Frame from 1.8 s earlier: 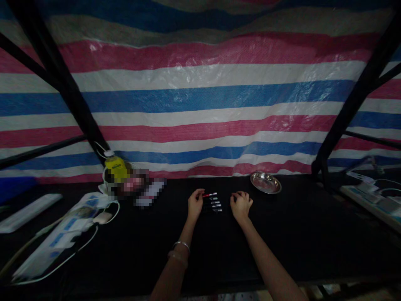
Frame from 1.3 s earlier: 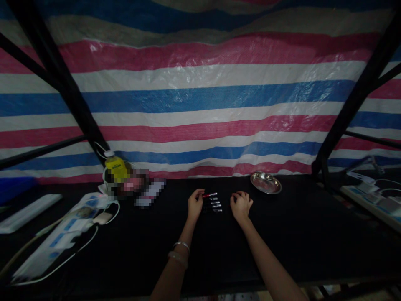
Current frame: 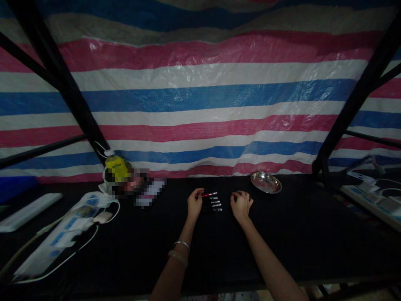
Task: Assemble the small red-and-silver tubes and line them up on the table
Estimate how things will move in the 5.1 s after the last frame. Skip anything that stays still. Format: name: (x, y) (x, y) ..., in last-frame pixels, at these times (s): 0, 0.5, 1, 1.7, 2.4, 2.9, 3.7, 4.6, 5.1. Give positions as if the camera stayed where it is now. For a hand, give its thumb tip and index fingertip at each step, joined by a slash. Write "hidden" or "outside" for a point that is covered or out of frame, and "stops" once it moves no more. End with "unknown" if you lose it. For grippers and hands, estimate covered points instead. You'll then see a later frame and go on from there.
left hand: (201, 193)/(205, 190) (200, 193)/(204, 190) (200, 193)/(203, 189) (199, 192)/(202, 189) (216, 200)/(217, 196) (233, 213)/(237, 206) (233, 217)/(236, 215) (232, 217)/(235, 216) (230, 214)/(234, 212)
right hand: (234, 196)/(232, 194) (234, 195)/(233, 194) (236, 194)/(234, 193) (249, 192)/(246, 189) (245, 204)/(242, 201) (240, 207)/(239, 206) (241, 204)/(240, 202) (240, 204)/(239, 202) (237, 204)/(236, 201)

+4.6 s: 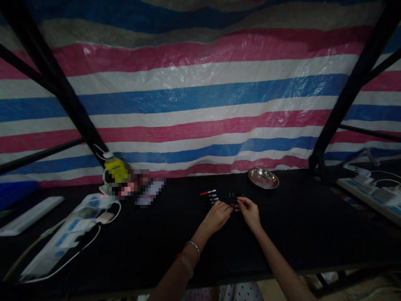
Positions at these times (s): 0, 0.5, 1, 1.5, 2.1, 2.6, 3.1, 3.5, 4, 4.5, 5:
left hand: (230, 213)/(233, 212) (228, 210)/(232, 208) (220, 201)/(223, 201) (220, 202)/(222, 202) (220, 204)/(223, 205) (220, 211)/(219, 206) (214, 210)/(214, 206) (215, 208)/(216, 207) (213, 206)/(215, 204) (213, 206)/(215, 203) (208, 201)/(209, 206)
right hand: (237, 200)/(237, 199) (234, 200)/(234, 198) (226, 190)/(226, 187) (224, 192)/(223, 188) (224, 197)/(219, 192) (227, 194)/(227, 189) (226, 195)/(227, 191) (223, 196)/(224, 192) (221, 197)/(221, 192) (217, 201)/(215, 196) (223, 195)/(223, 193)

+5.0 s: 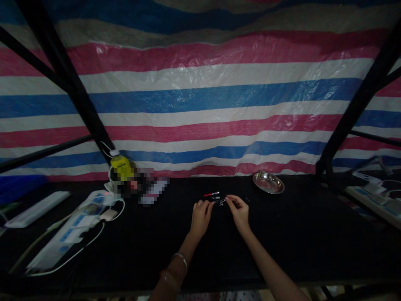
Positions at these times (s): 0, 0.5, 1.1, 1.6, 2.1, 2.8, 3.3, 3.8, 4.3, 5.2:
left hand: (212, 204)/(213, 209) (203, 199)/(205, 208) (201, 203)/(201, 208) (200, 203)/(200, 207) (201, 202)/(201, 206) (201, 202)/(202, 205) (204, 202)/(204, 201) (220, 209)/(221, 206) (238, 211)/(242, 206) (238, 212)/(242, 206)
right hand: (227, 198)/(227, 196) (222, 206)/(221, 202) (221, 211)/(220, 207) (222, 210)/(220, 207) (221, 210)/(221, 208) (221, 209)/(222, 208) (240, 210)/(237, 204) (247, 205)/(245, 199) (242, 207)/(239, 205) (241, 208)/(238, 208)

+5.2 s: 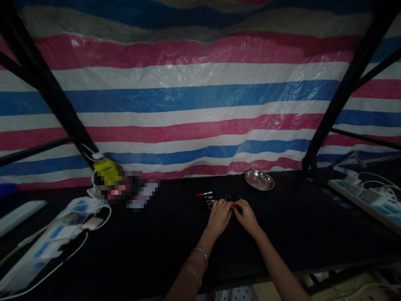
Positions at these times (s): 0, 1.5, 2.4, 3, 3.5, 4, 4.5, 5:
left hand: (231, 211)/(235, 205) (228, 205)/(231, 201) (232, 211)/(236, 211) (225, 207)/(225, 203) (200, 205)/(198, 198) (201, 206)/(201, 199) (202, 205)/(202, 199) (202, 205)/(202, 196)
right hand: (233, 206)/(231, 207) (234, 202)/(233, 201) (236, 200)/(236, 204) (231, 202)/(233, 198) (219, 200)/(221, 199) (217, 200)/(220, 199) (221, 199)/(224, 199) (221, 198)/(222, 196)

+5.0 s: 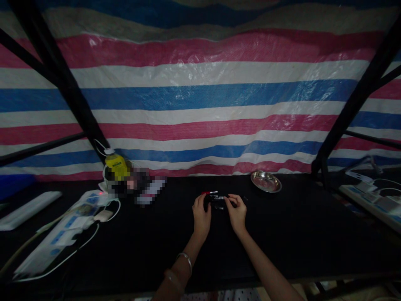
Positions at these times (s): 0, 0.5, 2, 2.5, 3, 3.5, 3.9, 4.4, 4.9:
black tube with silver tip: (217, 198) (218, 199) (213, 199) (212, 202) (213, 204) (217, 206) hidden hidden hidden
left hand: (207, 204)/(208, 195) (211, 203)/(213, 198) (201, 198)/(204, 202) (199, 199)/(201, 203) (202, 202)/(202, 203) (221, 211)/(217, 202) (226, 216)/(227, 207) (228, 213)/(229, 209) (231, 208)/(232, 202)
right hand: (226, 197)/(228, 196) (228, 199)/(227, 194) (223, 199)/(223, 197) (221, 202)/(221, 201) (221, 203)/(221, 202) (236, 199)/(237, 193) (238, 202)/(235, 198) (236, 202)/(233, 200) (236, 203)/(232, 201)

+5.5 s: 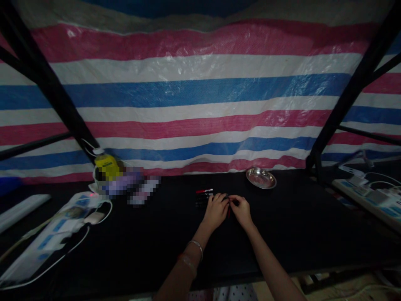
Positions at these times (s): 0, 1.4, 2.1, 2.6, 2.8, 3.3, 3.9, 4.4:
left hand: (227, 204)/(232, 201) (225, 205)/(227, 203) (224, 203)/(227, 202) (221, 199)/(224, 197) (225, 203)/(228, 199) (226, 206)/(231, 200) (227, 204)/(227, 202) (205, 193)/(204, 193)
right hand: (232, 201)/(228, 198) (231, 205)/(231, 201) (230, 203)/(229, 202) (231, 196)/(230, 191) (230, 195)/(231, 193) (232, 195)/(232, 194) (227, 199)/(225, 192) (226, 197)/(227, 189)

